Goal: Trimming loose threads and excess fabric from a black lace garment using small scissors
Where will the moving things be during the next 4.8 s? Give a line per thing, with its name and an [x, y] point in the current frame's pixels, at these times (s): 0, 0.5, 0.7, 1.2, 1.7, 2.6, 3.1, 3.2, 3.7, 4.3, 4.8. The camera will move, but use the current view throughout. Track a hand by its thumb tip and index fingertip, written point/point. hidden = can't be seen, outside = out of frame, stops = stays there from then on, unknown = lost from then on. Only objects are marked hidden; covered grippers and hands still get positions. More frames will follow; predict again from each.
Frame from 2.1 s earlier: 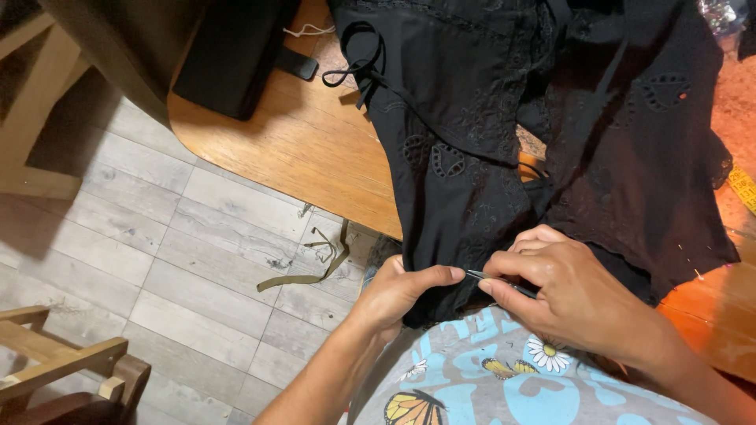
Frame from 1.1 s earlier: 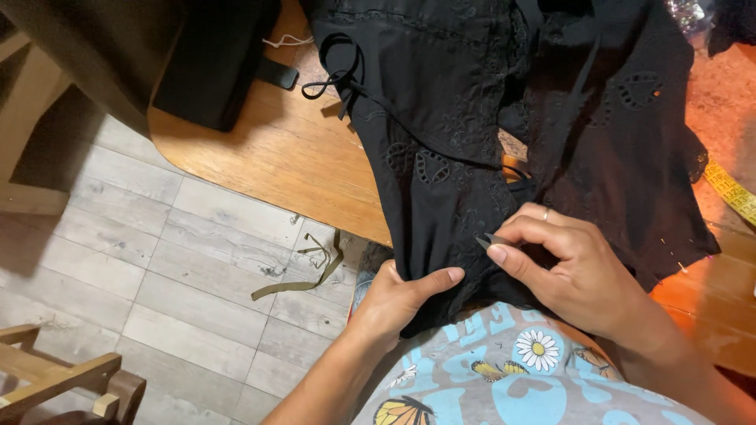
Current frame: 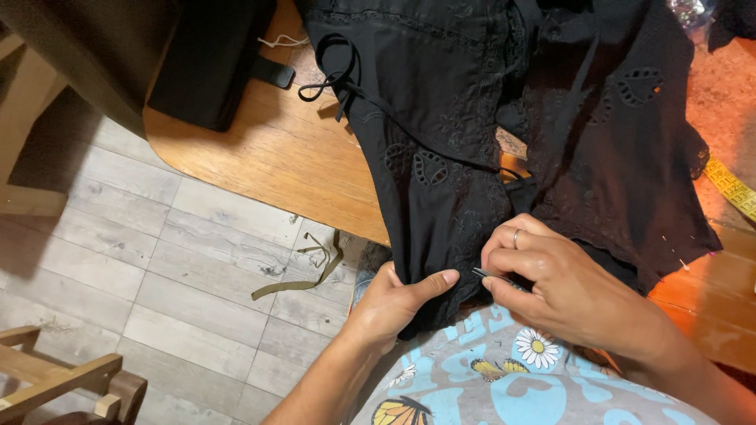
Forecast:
small black thread snips: [506, 279] [504, 279] [504, 278] [499, 282] [502, 282] [559, 249] [503, 280] [503, 282] [501, 284] [499, 283] [542, 262]
left hand: [457, 277]/[458, 276] [457, 276]/[459, 273] [457, 275]/[460, 274] [463, 275]/[455, 281] [460, 275]/[459, 272] [450, 281]/[444, 287] [462, 279]/[461, 270] [463, 281]/[462, 270] [469, 282]/[452, 281] [468, 278]/[460, 269] [460, 279]/[459, 269]
right hand: [482, 277]/[502, 288] [481, 280]/[497, 287] [481, 278]/[499, 287] [479, 280]/[485, 283] [480, 287]/[482, 283] [548, 232]/[545, 257] [484, 284]/[487, 281] [482, 288]/[484, 284] [484, 289]/[490, 288] [480, 286]/[484, 283] [528, 263]/[526, 267]

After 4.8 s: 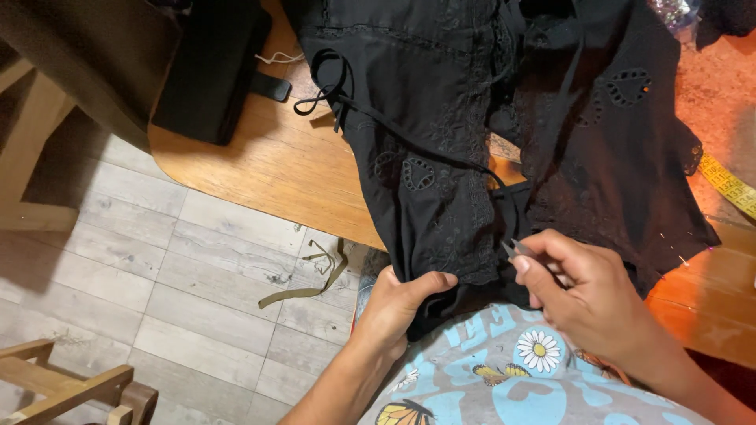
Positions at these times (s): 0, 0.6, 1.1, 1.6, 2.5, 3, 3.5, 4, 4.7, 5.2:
small black thread snips: [534, 262] [510, 284] [507, 282] [502, 282] [505, 279] [500, 278] [491, 279] [501, 265] [493, 280] [492, 279]
left hand: [454, 281]/[453, 271] [462, 280]/[457, 271] [463, 280]/[456, 271] [464, 277]/[458, 265] [466, 275]/[460, 267] [461, 271]/[457, 263] [455, 263]/[452, 262] [453, 275]/[451, 267] [458, 277]/[452, 281] [460, 277]/[452, 280]
right hand: [520, 263]/[518, 268] [495, 291]/[492, 287] [491, 288]/[488, 281] [487, 286]/[487, 280] [489, 286]/[491, 279] [486, 283]/[486, 272] [477, 282]/[477, 268] [488, 269]/[488, 264] [480, 287]/[480, 281] [478, 285]/[479, 277]

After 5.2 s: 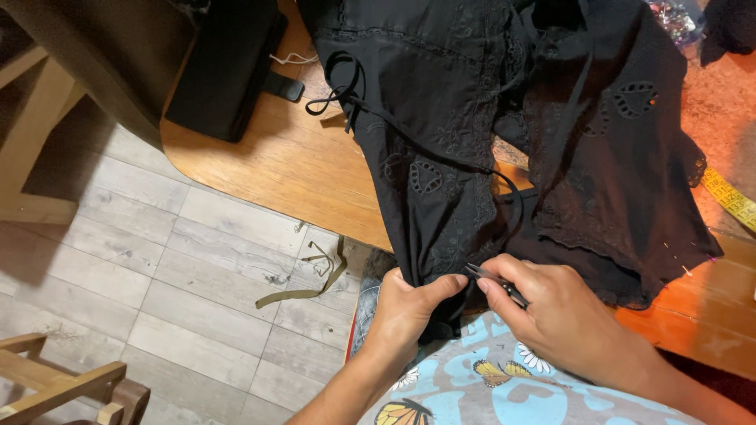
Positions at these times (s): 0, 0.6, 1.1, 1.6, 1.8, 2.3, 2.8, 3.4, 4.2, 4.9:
small black thread snips: [497, 282] [518, 282] [513, 286] [513, 286] [512, 283] [505, 283] [535, 242] [526, 243] [531, 247] [522, 231]
black lace garment: [513, 139] [513, 141] [513, 142] [514, 142] [515, 143] [511, 142] [511, 140] [514, 143] [517, 142] [527, 119]
left hand: [465, 279]/[457, 282] [463, 282]/[460, 267] [463, 278]/[460, 269] [466, 278]/[463, 270] [470, 271]/[469, 267] [465, 266]/[463, 265] [466, 265]/[466, 260] [458, 269]/[453, 265] [425, 223]/[421, 198] [498, 128]/[477, 47]
right hand: [484, 288]/[484, 280] [503, 286]/[505, 286] [496, 292]/[499, 287] [496, 292]/[500, 287] [497, 286]/[505, 289] [489, 285]/[492, 282] [529, 245]/[520, 249] [498, 257]/[505, 249] [506, 258]/[506, 239] [507, 254]/[515, 240]

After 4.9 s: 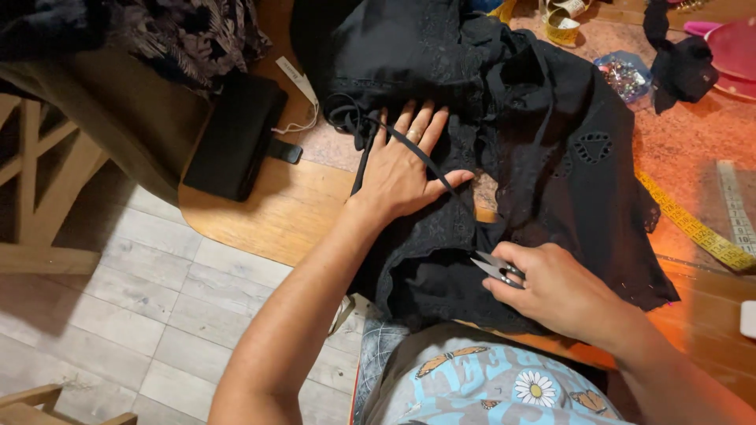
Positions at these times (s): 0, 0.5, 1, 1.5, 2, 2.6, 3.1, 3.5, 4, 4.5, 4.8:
small black thread snips: [500, 269] [535, 252] [438, 142] [438, 182] [446, 178] [432, 208] stops
black lace garment: [494, 169] [489, 161] [470, 170] [464, 165] [462, 167] [458, 168] stops
left hand: [470, 177]/[446, 110] [445, 277]/[417, 252] [410, 235]/[405, 216] [396, 226]/[395, 217] [406, 222]/[408, 213] [403, 218]/[410, 218] [403, 220]/[409, 217] [404, 218]/[409, 216] [406, 221]/[410, 213] [403, 220]/[409, 217] [404, 219]/[408, 223]
right hand: [487, 291]/[495, 278] [518, 271]/[521, 258] [418, 164]/[412, 140] [424, 207]/[424, 191] [434, 193]/[435, 174] [429, 215]/[435, 206] [428, 215]/[434, 208] [429, 215]/[435, 206] [429, 217]/[436, 209] [426, 219]/[436, 209] [431, 219]/[443, 214]

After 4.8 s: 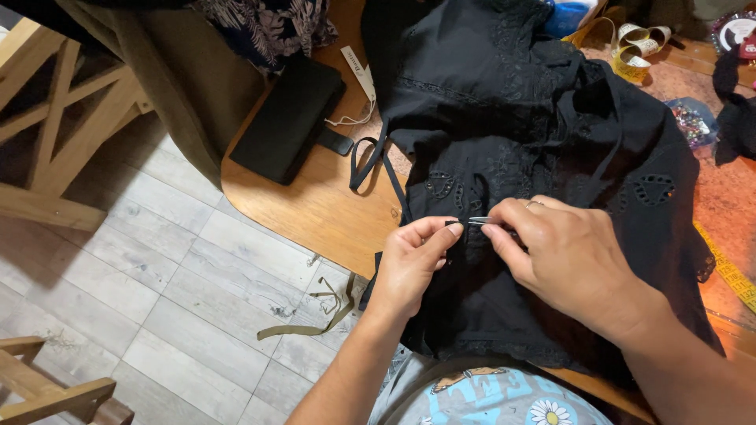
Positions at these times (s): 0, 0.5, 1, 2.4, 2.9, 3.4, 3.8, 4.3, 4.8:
small black thread snips: [494, 222] [494, 220] [493, 220] [492, 222] [492, 223] [492, 221] [492, 219] [488, 215] [505, 208]
right hand: [490, 231]/[501, 228] [489, 229]/[500, 225] [490, 227]/[500, 224] [487, 229]/[501, 225] [488, 230]/[499, 225] [485, 229]/[486, 220] [483, 227]/[481, 218] [479, 214]/[474, 211] [479, 225]/[480, 198]

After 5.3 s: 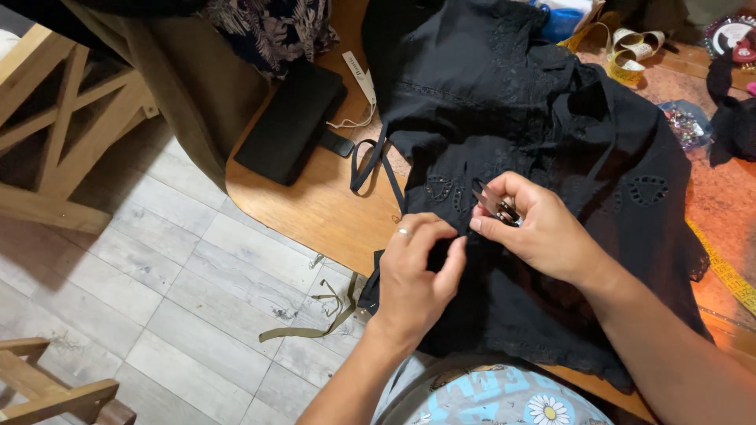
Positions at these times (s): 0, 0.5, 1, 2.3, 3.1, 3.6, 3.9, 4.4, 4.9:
small black thread snips: [497, 205] [495, 210] [491, 212] [494, 220] [501, 218] [502, 216] [494, 217] [502, 230] [496, 235]
left hand: [460, 236]/[452, 235] [458, 232]/[454, 231] [454, 233]/[455, 231] [451, 228]/[452, 224] [446, 227]/[444, 230] [457, 254]/[454, 225] [465, 252]/[463, 232] [458, 239]/[460, 231] [456, 238]/[460, 232]
right hand: [470, 222]/[473, 207] [471, 226]/[477, 211] [467, 231]/[471, 215] [479, 240]/[484, 220] [483, 236]/[487, 218] [482, 236]/[488, 218] [464, 238]/[480, 211] [498, 242]/[506, 230] [494, 242]/[504, 238]

